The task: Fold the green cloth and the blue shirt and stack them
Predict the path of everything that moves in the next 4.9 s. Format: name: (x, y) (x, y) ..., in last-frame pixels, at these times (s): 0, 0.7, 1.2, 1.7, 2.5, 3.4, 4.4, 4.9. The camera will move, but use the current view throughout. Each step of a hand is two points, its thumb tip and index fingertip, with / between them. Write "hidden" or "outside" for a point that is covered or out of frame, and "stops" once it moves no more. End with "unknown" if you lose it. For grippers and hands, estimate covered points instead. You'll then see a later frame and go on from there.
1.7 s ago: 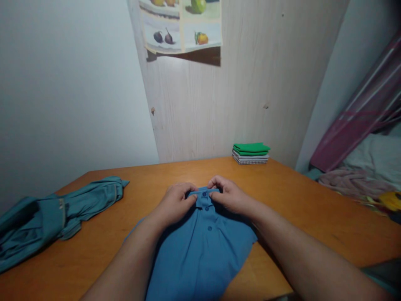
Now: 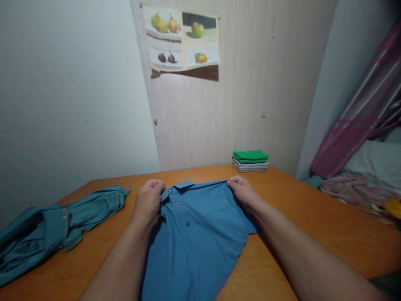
blue polo shirt: (193, 242) (192, 242) (194, 245) (202, 247) (202, 243) (196, 242) (193, 242) (193, 243)
left hand: (167, 185)/(164, 187) (160, 185)/(156, 185) (175, 187)/(174, 196) (196, 197)/(194, 211) (180, 191)/(178, 187) (171, 185)/(169, 176) (166, 184)/(164, 177) (166, 184)/(164, 177)
right hand: (227, 181)/(229, 185) (230, 178)/(231, 180) (226, 178)/(226, 180) (227, 180)/(228, 178) (222, 190)/(220, 181) (223, 186)/(222, 186) (222, 186)/(221, 190) (215, 198)/(210, 190)

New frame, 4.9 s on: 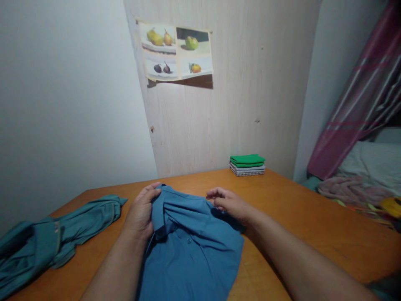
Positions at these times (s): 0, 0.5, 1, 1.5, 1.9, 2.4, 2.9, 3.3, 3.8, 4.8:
blue polo shirt: (191, 253) (192, 252) (192, 250) (196, 249) (196, 250) (194, 255) (195, 263) (196, 265) (195, 264) (197, 260)
left hand: (163, 192)/(161, 185) (162, 192)/(160, 184) (162, 192)/(160, 184) (165, 194)/(164, 182) (162, 193)/(160, 182) (162, 193)/(160, 183) (156, 191)/(159, 191) (172, 220)/(175, 220) (195, 213)/(197, 214) (193, 202)/(196, 204)
right hand: (213, 204)/(207, 197) (219, 192)/(221, 196) (218, 191)/(221, 196) (217, 189)/(219, 195) (220, 186)/(221, 192) (219, 187)/(221, 193) (226, 192)/(225, 192) (212, 206)/(207, 199) (200, 211)/(196, 205) (205, 199)/(205, 206)

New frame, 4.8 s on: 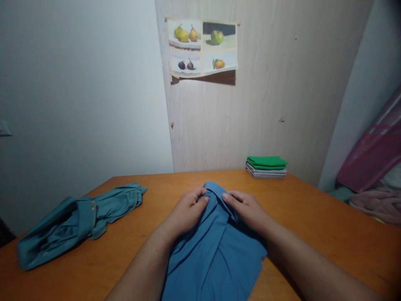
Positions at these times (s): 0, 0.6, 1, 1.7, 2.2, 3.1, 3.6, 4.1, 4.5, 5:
blue polo shirt: (214, 254) (214, 254) (214, 256) (211, 258) (214, 256) (208, 243) (207, 243) (208, 243) (209, 250) (214, 258)
left hand: (212, 198)/(215, 200) (198, 186)/(197, 194) (207, 216)/(208, 217) (212, 199)/(203, 213) (191, 256)/(186, 250) (149, 209)/(152, 209) (146, 207)/(150, 207) (146, 206)/(150, 207) (152, 208)/(150, 213) (209, 205)/(205, 209)
right hand: (223, 196)/(222, 203) (227, 195)/(220, 194) (227, 194)/(221, 194) (233, 187)/(229, 185) (243, 184)/(243, 181) (247, 183)/(249, 182) (247, 183)/(248, 182) (246, 183)/(246, 182) (241, 185)/(240, 185) (239, 181)/(229, 186)

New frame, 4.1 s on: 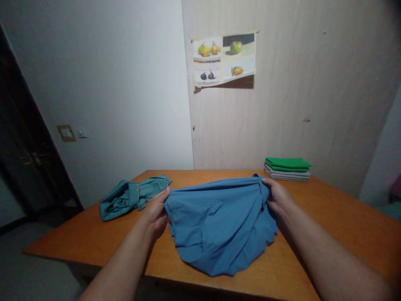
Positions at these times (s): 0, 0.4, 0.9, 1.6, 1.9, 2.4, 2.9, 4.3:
blue polo shirt: (221, 226) (221, 231) (225, 235) (224, 236) (223, 235) (216, 235) (221, 235) (204, 219)
left hand: (174, 190)/(176, 191) (178, 192)/(176, 195) (222, 193)/(219, 197) (244, 204)/(241, 190) (227, 203)/(232, 207) (194, 198)/(199, 199) (225, 199)/(220, 195) (193, 170)/(194, 169)
right hand: (260, 181)/(261, 180) (255, 181)/(254, 181) (251, 176)/(241, 180) (255, 186)/(255, 188) (251, 194)/(248, 194) (243, 203)/(244, 195) (246, 191)/(246, 193) (233, 196)/(233, 196)

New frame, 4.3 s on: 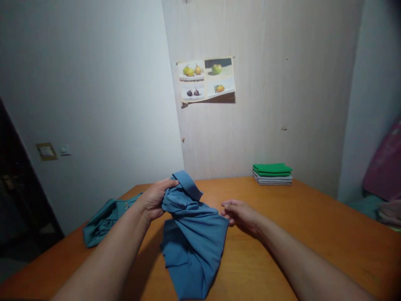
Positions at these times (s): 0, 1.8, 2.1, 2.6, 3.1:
blue polo shirt: (195, 234) (190, 210) (193, 206) (191, 245) (193, 252)
right hand: (224, 206)/(224, 206) (238, 161)/(240, 163) (242, 152)/(246, 157) (243, 193)/(248, 192) (249, 212)/(254, 213)

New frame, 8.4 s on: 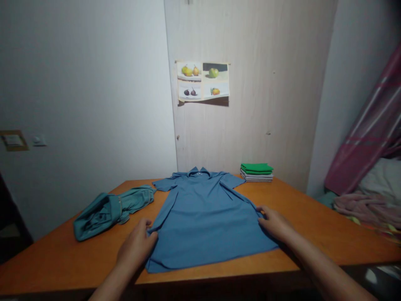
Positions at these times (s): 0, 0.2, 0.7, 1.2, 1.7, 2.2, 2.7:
blue polo shirt: (206, 219) (205, 220) (207, 231) (204, 237) (206, 234) stops
left hand: (156, 229)/(152, 226) (146, 230)/(147, 232) (135, 248)/(135, 244) (133, 268)/(132, 276) (161, 258)/(158, 242) (156, 265)/(148, 247) (159, 257)/(152, 249)
right hand: (259, 219)/(257, 213) (268, 214)/(263, 207) (283, 227)/(280, 223) (287, 224)/(286, 227) (249, 232)/(249, 220) (262, 230)/(264, 219) (264, 230)/(266, 220)

